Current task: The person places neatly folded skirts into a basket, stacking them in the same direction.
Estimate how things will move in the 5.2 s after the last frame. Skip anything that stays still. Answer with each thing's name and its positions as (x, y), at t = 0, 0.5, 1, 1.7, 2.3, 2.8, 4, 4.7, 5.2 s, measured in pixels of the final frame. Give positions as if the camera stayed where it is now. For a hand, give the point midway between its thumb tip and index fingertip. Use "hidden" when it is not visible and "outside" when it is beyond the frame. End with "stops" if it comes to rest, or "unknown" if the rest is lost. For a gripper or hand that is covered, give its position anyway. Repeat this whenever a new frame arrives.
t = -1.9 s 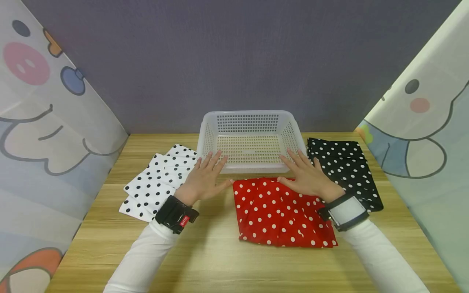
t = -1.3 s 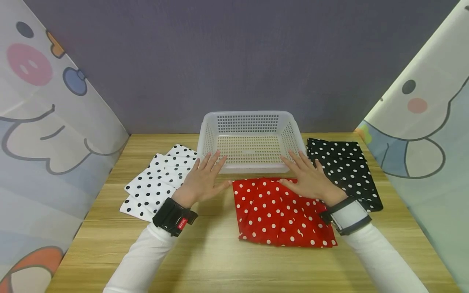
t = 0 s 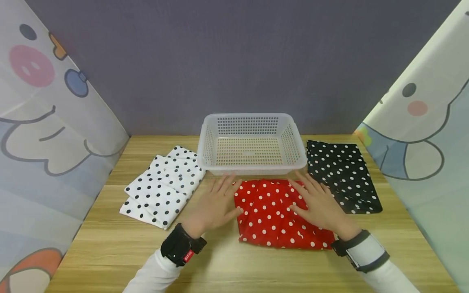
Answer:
red polka-dot skirt: (282, 214) (279, 214) (276, 214) (260, 214) (252, 213) stops
left hand: (241, 198) (257, 218) (253, 225) (236, 226) (225, 225) (223, 222) (216, 218) stops
right hand: (294, 199) (306, 221) (305, 228) (288, 226) (277, 227) (279, 221) (289, 220) stops

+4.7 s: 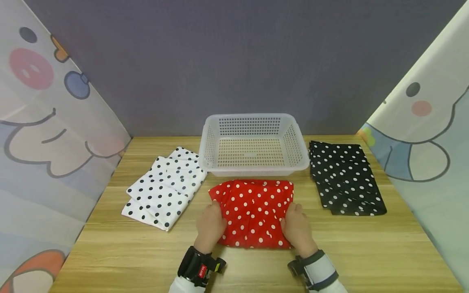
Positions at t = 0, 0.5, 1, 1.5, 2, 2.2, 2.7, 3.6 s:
red polka-dot skirt: (253, 213) (255, 214) (259, 214) (259, 199) (258, 180) (258, 173) (257, 151) (257, 136)
left hand: (219, 220) (220, 221) (220, 224) (220, 208) (218, 189) (219, 179) (220, 156) (224, 140)
right hand: (288, 221) (290, 220) (298, 223) (300, 207) (299, 186) (298, 178) (296, 154) (293, 135)

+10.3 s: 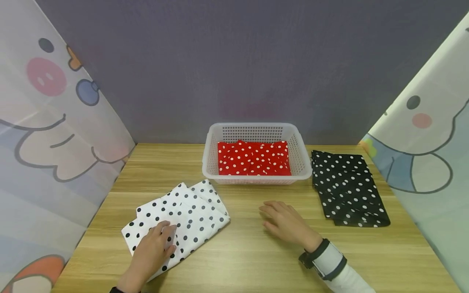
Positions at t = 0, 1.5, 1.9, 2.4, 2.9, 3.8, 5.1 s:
white polka-dot skirt: (177, 225) (223, 227) (235, 225) (251, 224) (261, 221) stops
left hand: (170, 243) (213, 243) (227, 239) (243, 239) (253, 236) (243, 233) (221, 229)
right hand: (262, 220) (258, 236) (272, 236) (287, 237) (296, 236) (300, 229) (301, 231)

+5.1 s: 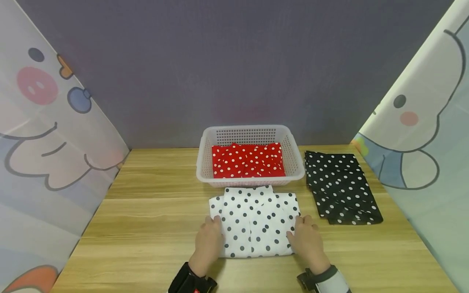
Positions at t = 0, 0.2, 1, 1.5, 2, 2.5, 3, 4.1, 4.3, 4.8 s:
white polka-dot skirt: (255, 223) (255, 223) (255, 225) (257, 227) (257, 223) (255, 206) (254, 193) (254, 161) (253, 162) (253, 153)
left hand: (216, 232) (217, 232) (216, 237) (215, 241) (213, 240) (212, 222) (212, 206) (215, 171) (215, 170) (217, 159)
right hand: (296, 231) (297, 231) (297, 232) (301, 238) (303, 236) (301, 218) (298, 205) (295, 167) (295, 166) (293, 157)

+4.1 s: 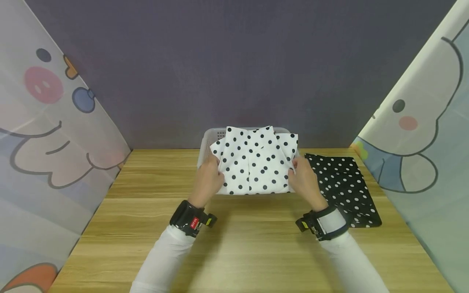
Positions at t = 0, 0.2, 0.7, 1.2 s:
left hand: (216, 172) (216, 171) (218, 160) (220, 156)
right hand: (295, 169) (295, 168) (293, 158) (289, 156)

